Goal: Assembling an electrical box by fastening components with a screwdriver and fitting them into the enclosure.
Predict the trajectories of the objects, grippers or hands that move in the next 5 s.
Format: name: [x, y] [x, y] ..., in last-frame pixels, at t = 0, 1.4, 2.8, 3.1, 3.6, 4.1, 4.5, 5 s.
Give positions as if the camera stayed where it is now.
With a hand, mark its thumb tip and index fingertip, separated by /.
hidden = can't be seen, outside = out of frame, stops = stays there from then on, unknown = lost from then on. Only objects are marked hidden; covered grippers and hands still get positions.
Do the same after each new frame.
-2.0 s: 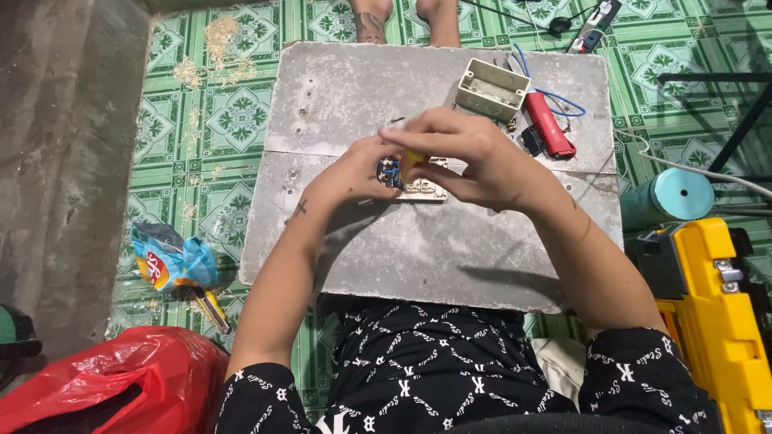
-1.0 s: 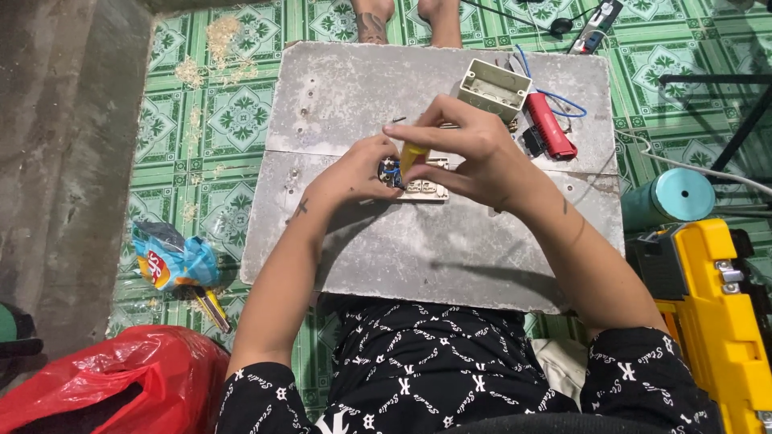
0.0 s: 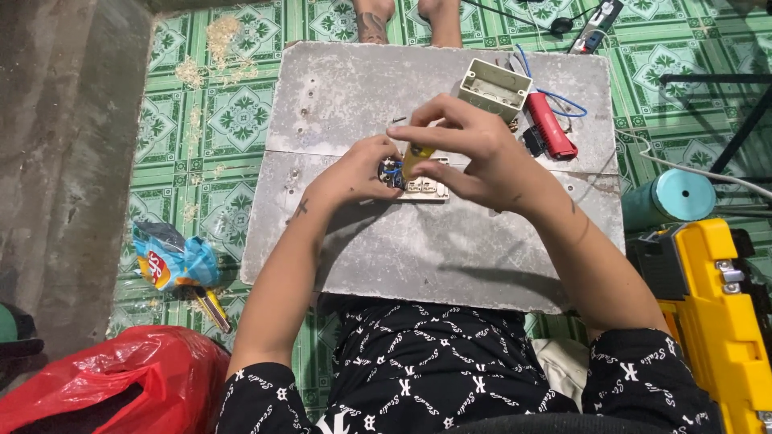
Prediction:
yellow and red screwdriver: [415, 157] [478, 103] [450, 146] stops
black socket module: hidden [496, 195] [467, 181] [459, 178] [451, 169] [433, 184] stops
left hand: [402, 196]/[397, 165] [394, 193]/[395, 162] [408, 201]/[410, 168] [413, 202]/[410, 169] [415, 212]/[414, 169] stops
right hand: [411, 165]/[393, 132] [482, 104]/[501, 78] [477, 199]/[474, 164] [473, 184]/[468, 169] [458, 191]/[457, 165] [438, 202]/[437, 170] stops

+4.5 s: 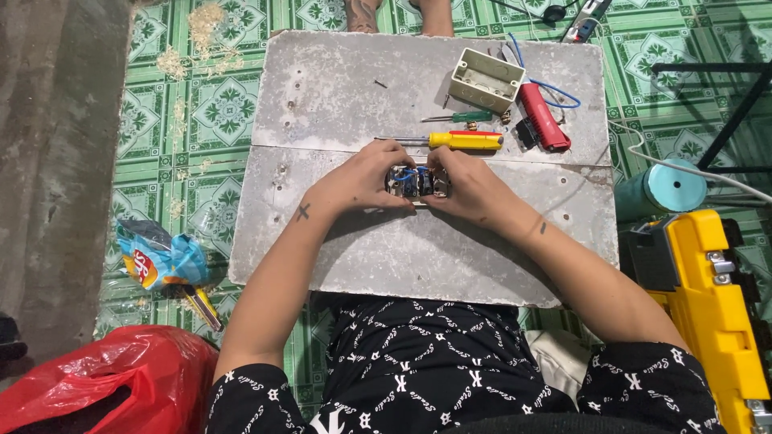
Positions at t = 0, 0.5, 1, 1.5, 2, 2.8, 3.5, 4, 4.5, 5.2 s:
yellow and red screwdriver: [446, 141] [446, 141] [446, 141] [446, 142] [448, 135] [425, 116] [449, 129] stops
right hand: [430, 199]/[430, 163] [431, 199]/[429, 163] [427, 200]/[429, 167] [464, 158]/[457, 132] [466, 150]/[464, 129] [421, 131]/[427, 131] [436, 196]/[434, 188] [435, 196]/[433, 184] [442, 197]/[436, 186] [434, 200]/[437, 192]

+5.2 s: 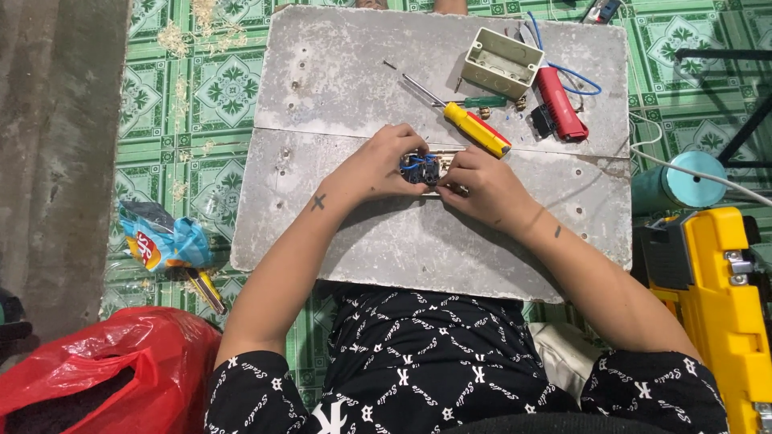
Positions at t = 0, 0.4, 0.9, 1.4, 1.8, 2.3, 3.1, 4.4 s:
right hand: [442, 191]/[445, 183] [444, 189]/[447, 179] [447, 190]/[444, 176] [448, 190]/[446, 178] [450, 196]/[442, 185] [477, 152]/[475, 142] [509, 114]/[516, 111] [519, 132]/[512, 118]

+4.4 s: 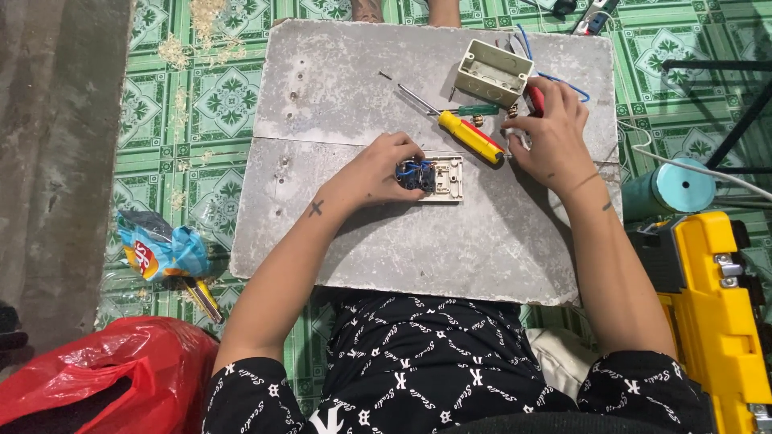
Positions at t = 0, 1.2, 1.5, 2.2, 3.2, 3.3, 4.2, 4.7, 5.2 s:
right hand: [513, 139]/[506, 127] [505, 130]/[515, 126] [516, 123]/[518, 115] [456, 190]/[447, 183] [459, 188]/[451, 182] [458, 188]/[451, 180] [459, 182]/[453, 178] [466, 182]/[455, 178] [454, 194]/[443, 183]

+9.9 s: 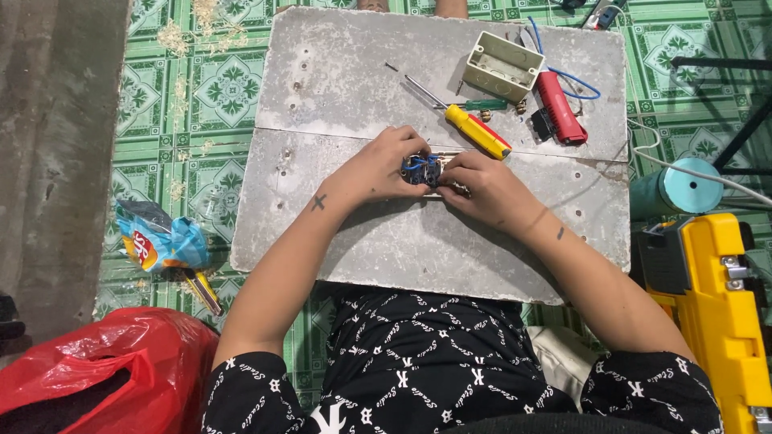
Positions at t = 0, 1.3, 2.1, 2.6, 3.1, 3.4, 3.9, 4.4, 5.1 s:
yellow and red screwdriver: [461, 118] [461, 118] [461, 118] [461, 118] [461, 118] [459, 120] [472, 112] [461, 136] [464, 132]
left hand: [424, 188]/[426, 155] [423, 189]/[425, 155] [424, 189]/[426, 156] [425, 188]/[425, 156] [423, 189]/[425, 155] [422, 190]/[423, 156] [419, 195]/[421, 159] [417, 198]/[423, 156] [389, 129]/[396, 122]
right hand: [446, 192]/[443, 179] [444, 196]/[441, 190] [455, 201]/[439, 190] [452, 199]/[440, 191] [471, 172]/[464, 162] [487, 157]/[488, 129] [520, 122]/[514, 106] [497, 163]/[492, 132] [494, 153]/[493, 124]

